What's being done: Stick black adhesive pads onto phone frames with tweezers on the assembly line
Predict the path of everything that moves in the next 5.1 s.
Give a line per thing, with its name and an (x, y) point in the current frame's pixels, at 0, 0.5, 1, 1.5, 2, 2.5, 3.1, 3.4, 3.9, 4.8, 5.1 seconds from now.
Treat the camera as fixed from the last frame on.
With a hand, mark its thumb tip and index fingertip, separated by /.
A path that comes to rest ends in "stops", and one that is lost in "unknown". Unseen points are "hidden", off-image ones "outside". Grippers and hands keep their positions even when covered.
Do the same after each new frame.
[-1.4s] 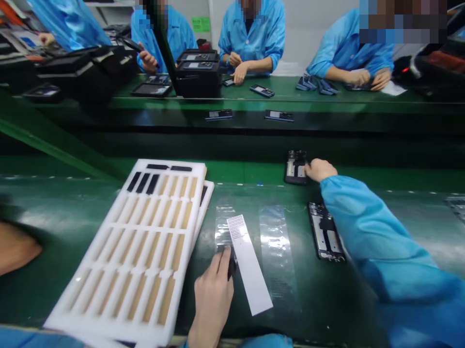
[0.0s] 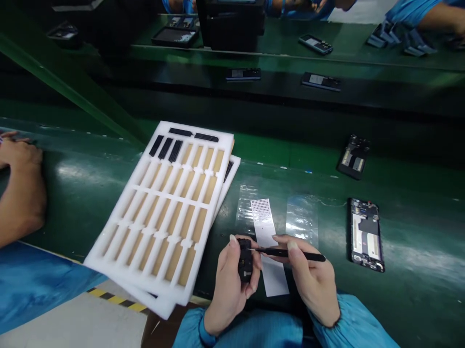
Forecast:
black tweezers: (289, 253) (293, 261) (310, 267) (317, 273) (336, 198) (324, 196) (340, 208) (363, 233) (385, 263) (282, 222) (286, 221)
small black plastic part: (245, 261) (251, 262) (259, 261) (267, 266) (289, 217) (294, 208) (290, 212) (305, 229) (313, 251) (258, 242) (259, 243)
left hand: (232, 236)/(254, 247) (246, 244)/(261, 248) (269, 262)/(274, 253) (271, 258)/(278, 257) (274, 223)/(287, 205) (277, 211)/(290, 191) (298, 208)/(300, 210) (316, 231)/(318, 230) (325, 253)/(330, 249) (235, 249)/(254, 225) (237, 251)/(254, 227)
right hand: (287, 248)/(274, 240) (290, 255)/(277, 246) (307, 259)/(293, 251) (313, 270)/(298, 260) (346, 186)/(326, 192) (328, 188)/(312, 192) (347, 200)/(325, 201) (362, 225)/(338, 226) (381, 257)/(351, 252) (280, 218)/(271, 223) (288, 216)/(279, 220)

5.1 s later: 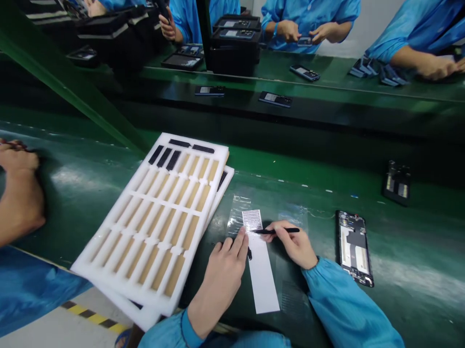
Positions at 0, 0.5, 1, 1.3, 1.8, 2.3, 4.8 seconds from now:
black tweezers: (275, 231) (287, 231) (288, 231) (288, 232) (287, 232) (285, 236) (409, 220)
small black plastic part: (249, 253) (255, 257) (261, 253) (260, 252) (260, 252) (259, 250) hidden
left hand: (227, 262)/(246, 237) (233, 260)/(251, 238) (241, 255)/(259, 235) stops
right hand: (277, 226)/(269, 230) (284, 227)/(276, 231) (286, 227)/(278, 232) (285, 229)/(277, 232) (281, 231)/(271, 231) (283, 237)/(272, 224) (419, 215)/(392, 213)

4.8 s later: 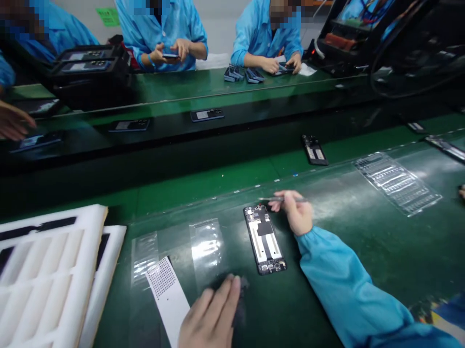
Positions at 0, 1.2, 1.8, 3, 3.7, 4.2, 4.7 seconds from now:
black phone frame: (264, 238) (268, 234) (266, 238) hidden (318, 188) stops
black tweezers: (283, 200) (300, 199) hidden hidden hidden hidden hidden
small black plastic part: hidden hidden (238, 300) hidden hidden outside outside
right hand: (284, 194)/(275, 197) (301, 185)/(292, 194) (273, 235)/(278, 235) unknown

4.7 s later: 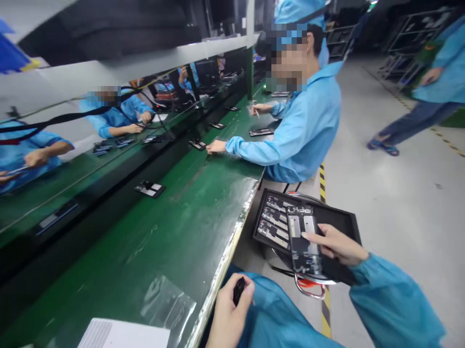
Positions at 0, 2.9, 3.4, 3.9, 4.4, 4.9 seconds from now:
black phone frame: (304, 240) (156, 260) stops
black phone frame: hidden (257, 194) (215, 192) stops
black phone frame: hidden (284, 240) (254, 237) (209, 231) (178, 223) (173, 225)
black phone frame: hidden hidden hidden (280, 221) (282, 224) (255, 219)
small black plastic part: (239, 289) hidden hidden hidden hidden outside
left hand: (252, 285)/(252, 287) (279, 227)/(273, 223) unknown
right hand: (302, 233)/(304, 238) (262, 194)/(271, 197) (220, 185)/(228, 184) (287, 223)/(292, 217) (283, 221)/(289, 221) unknown

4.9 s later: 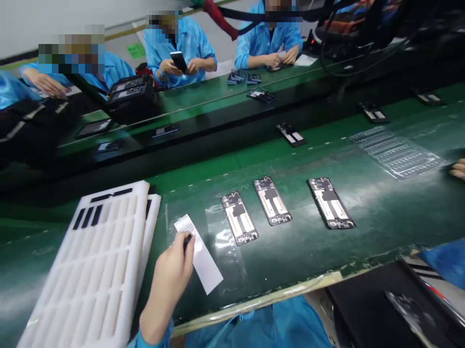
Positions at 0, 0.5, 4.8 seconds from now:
black phone frame: (272, 200) (271, 201) (265, 207)
black phone frame: (351, 266) (322, 229) (289, 200)
small black plastic part: (187, 242) hidden (234, 272)
left hand: (192, 241)/(192, 240) (260, 232)/(274, 215) (246, 278)/(247, 272)

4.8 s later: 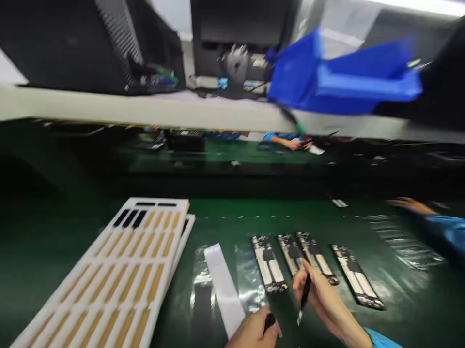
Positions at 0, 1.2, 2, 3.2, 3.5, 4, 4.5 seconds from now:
black tweezers: (304, 295) (222, 285) (240, 291) (265, 235) (264, 228) stops
small black plastic part: (269, 323) hidden (203, 308) (246, 274) hidden hidden hidden
left hand: (285, 331)/(282, 327) (176, 344)/(198, 301) (207, 298)/(215, 294) (229, 282)/(242, 262) (233, 258)/(244, 239) (236, 249)/(247, 234) (240, 247)/(247, 233)
right hand: (304, 261)/(297, 289) (221, 282)/(217, 286) (240, 285)/(231, 284) (264, 228)/(261, 236) (263, 220)/(261, 227) stops

